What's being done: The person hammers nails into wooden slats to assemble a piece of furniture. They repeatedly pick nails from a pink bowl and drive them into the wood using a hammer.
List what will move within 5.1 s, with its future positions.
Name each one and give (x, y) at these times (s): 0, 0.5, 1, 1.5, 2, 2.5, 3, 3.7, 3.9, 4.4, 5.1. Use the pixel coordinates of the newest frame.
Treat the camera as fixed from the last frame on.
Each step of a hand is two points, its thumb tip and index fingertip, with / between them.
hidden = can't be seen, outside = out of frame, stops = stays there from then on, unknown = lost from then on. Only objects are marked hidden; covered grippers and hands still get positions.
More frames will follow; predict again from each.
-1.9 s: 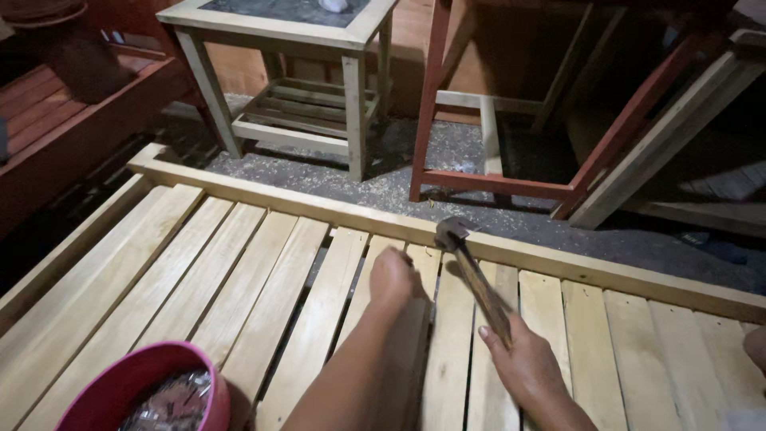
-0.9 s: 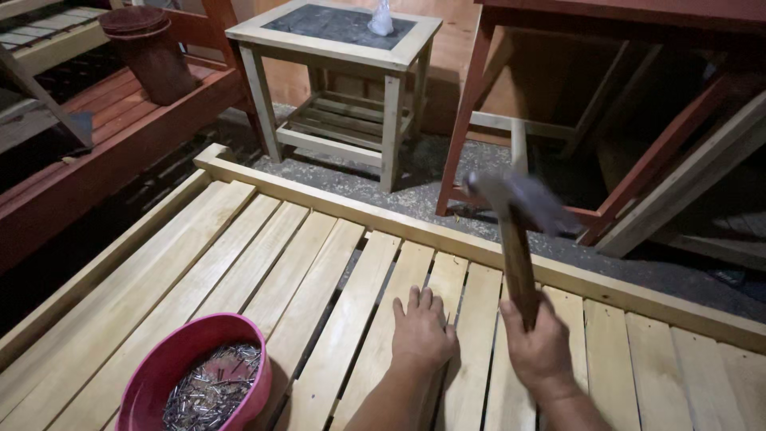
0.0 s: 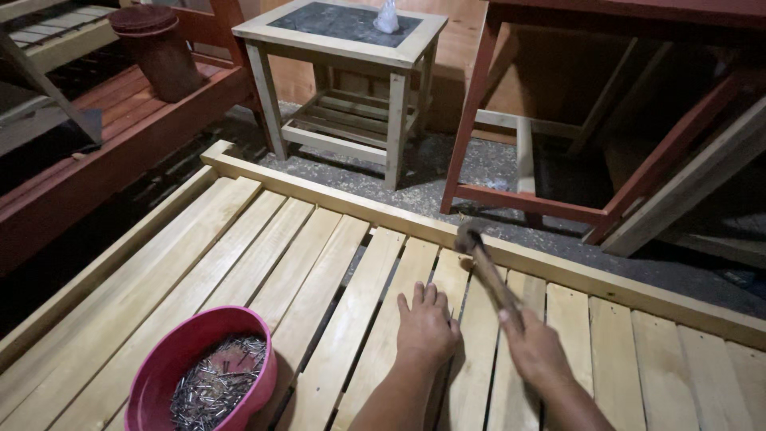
claw hammer with wooden handle: (490, 278) (490, 285) (521, 252) (504, 253) (482, 287) (495, 269) (503, 254) (481, 287) (479, 291) (471, 296) (438, 309)
short loose wooden block: (433, 340) (433, 340) (433, 340) (433, 340) (433, 340) (433, 340) (433, 340) (433, 340) (433, 340) (433, 340) (451, 330)
left hand: (452, 323)/(439, 294) (450, 320)/(438, 293) (452, 324)/(438, 296) (452, 322)/(438, 295) (452, 321)/(438, 295) (451, 323)/(439, 297) (452, 321)/(439, 294) (429, 392)/(420, 351) (426, 422)/(414, 366) (440, 411)/(432, 365) (437, 359)/(433, 341)
right hand: (502, 311)/(512, 321) (500, 311)/(510, 324) (514, 297)/(518, 304) (513, 294)/(513, 295) (496, 321)/(507, 337) (501, 304)/(506, 323) (511, 301)/(514, 306) (481, 317)/(497, 330) (476, 321)/(489, 335) (468, 328)/(484, 344) (442, 341)/(463, 310)

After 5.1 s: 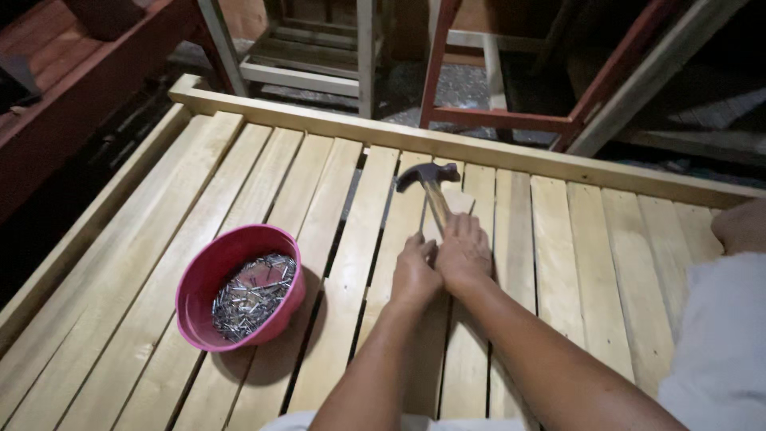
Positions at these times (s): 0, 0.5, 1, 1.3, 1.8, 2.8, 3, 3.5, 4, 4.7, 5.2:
claw hammer with wooden handle: (438, 208) (415, 201) (415, 201) (415, 201) (415, 201) (411, 205) (406, 210) (431, 214) (445, 208) (412, 171) (401, 167)
short loose wooden block: (457, 215) (456, 233) (456, 233) (456, 233) (456, 233) (432, 243) (431, 242) (434, 254) stops
left hand: (441, 254)/(434, 241) (453, 233)/(421, 196) (440, 241)/(440, 227) (427, 209)/(382, 179) (386, 203)/(400, 233) (406, 232)/(378, 216) (405, 233)/(378, 217) (418, 225)/(397, 201) (433, 235)/(408, 193) (395, 209)/(374, 183) (396, 214)/(375, 189)
right hand: (440, 243)/(456, 212) (410, 207)/(397, 211) (385, 220)/(368, 221) (405, 196)/(419, 182) (409, 203)/(399, 235) (384, 260)/(409, 238) (381, 266)/(403, 243) (430, 240)/(436, 240) (456, 238)/(455, 239) (412, 193)/(423, 194) (405, 187)/(418, 191)

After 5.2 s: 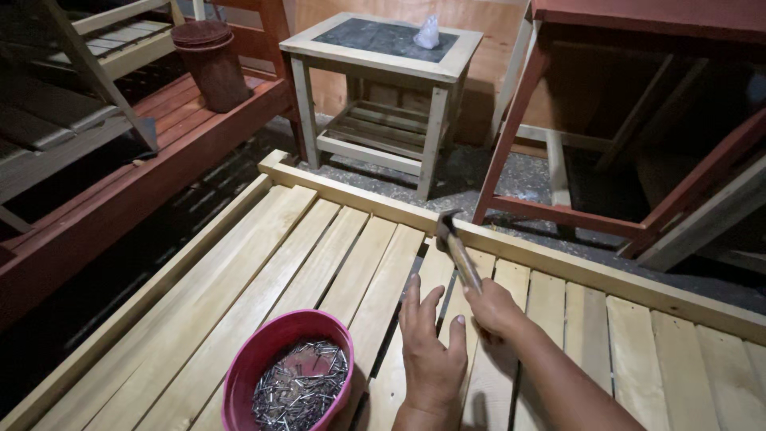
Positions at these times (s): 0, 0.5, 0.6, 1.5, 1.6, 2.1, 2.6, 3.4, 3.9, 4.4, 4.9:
claw hammer with wooden handle: (463, 263) (508, 261) (502, 277) (552, 297) (567, 290) (572, 309) (575, 309) (695, 357) (692, 357) (688, 356) (683, 355)
left hand: (458, 322)/(439, 291) (470, 325)/(450, 292) (475, 329)/(453, 293) (478, 335)/(456, 298) (479, 336)/(458, 299) (476, 339)/(456, 302) (474, 340)/(454, 303) (652, 367)/(640, 309) (650, 373)/(640, 317) (643, 379)/(634, 323) (634, 377)/(622, 319)
right hand: (465, 283)/(477, 287) (515, 296)/(522, 305) (510, 300)/(520, 310) (561, 325)/(564, 342) (573, 325)/(573, 335) (578, 343)/(577, 361) (585, 344)/(593, 360) (709, 392)/(703, 407) (697, 387)/(691, 409) (696, 385)/(693, 404) (695, 383)/(691, 396)

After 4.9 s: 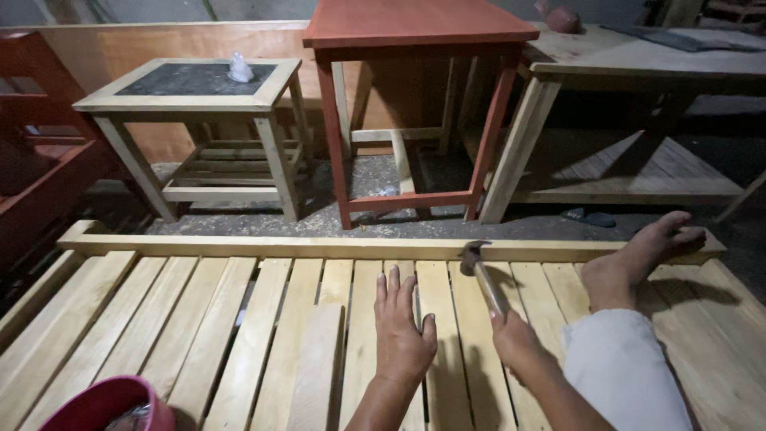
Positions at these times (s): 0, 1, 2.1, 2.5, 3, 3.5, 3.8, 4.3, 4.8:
claw hammer with wooden handle: (487, 287) (308, 329) (251, 345) (171, 395) outside outside outside (173, 429) (206, 411)
pink bowl of nails: (110, 408) (110, 408) (110, 408) (110, 408) (110, 408) (110, 408) (110, 408) (93, 429) outside
left hand: (429, 320)/(410, 278) (261, 365)/(211, 330) (236, 376)/(179, 344) (157, 427)/(90, 401) outside outside outside outside/(155, 428) outside
right hand: (496, 306)/(501, 316) (299, 353)/(309, 371) (247, 368)/(252, 395) (171, 423)/outside outside outside outside outside outside

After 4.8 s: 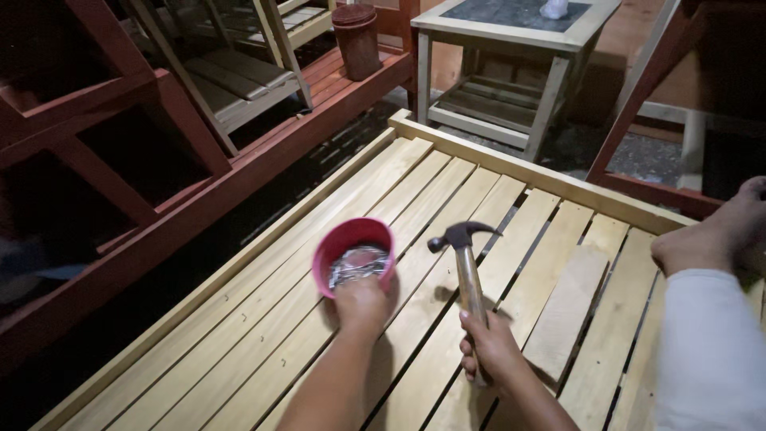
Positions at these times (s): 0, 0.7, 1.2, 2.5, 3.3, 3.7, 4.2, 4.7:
claw hammer with wooden handle: (469, 285) (478, 284) (444, 278) (444, 285) (466, 277) stops
pink bowl of nails: (356, 259) (346, 250) (301, 248) stops
small metal nail: hidden hidden hidden (303, 252) (385, 241) (402, 265) (404, 258) (415, 265)
left hand: (376, 282)/(375, 285) (366, 285)/(366, 287) (314, 252)/(318, 247) (310, 249)/(308, 242) (381, 241)/(385, 234) (399, 270)/(401, 266) (403, 260)/(404, 259) (416, 263)/(415, 262)
right hand: (463, 312)/(465, 326) (472, 308)/(476, 321) (445, 302)/(448, 312) (440, 307)/(444, 319) (459, 298)/(464, 310) (456, 304)/(462, 312) (456, 307)/(465, 316) (457, 311)/(464, 317)

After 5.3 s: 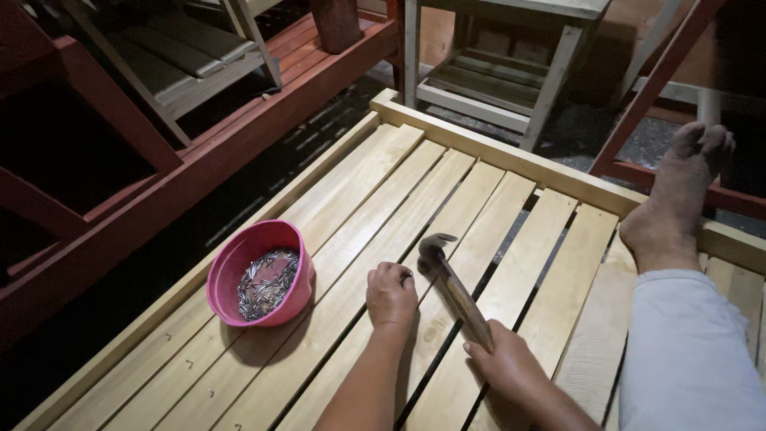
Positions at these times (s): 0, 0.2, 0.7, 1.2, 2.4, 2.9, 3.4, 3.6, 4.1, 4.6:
claw hammer with wooden handle: (460, 299) (458, 299) (464, 296) (456, 296) (458, 300) (467, 279) (459, 285) (459, 275) (457, 280) (432, 301)
left hand: (409, 276)/(409, 275) (410, 277)/(409, 275) (414, 274)/(412, 274) (409, 275)/(411, 273) (410, 276)/(410, 271) (405, 298)/(409, 286) (405, 300)/(409, 287) (406, 298)/(409, 284) (403, 289)/(402, 282) (292, 283)/(288, 257)
right hand: (465, 344)/(478, 342) (464, 345)/(475, 342) (467, 340)/(475, 340) (468, 345)/(482, 347) (470, 345)/(487, 347) (473, 326)/(491, 327) (469, 331)/(485, 335) (466, 328)/(482, 330) (465, 331)/(482, 331) (446, 348)/(460, 348)

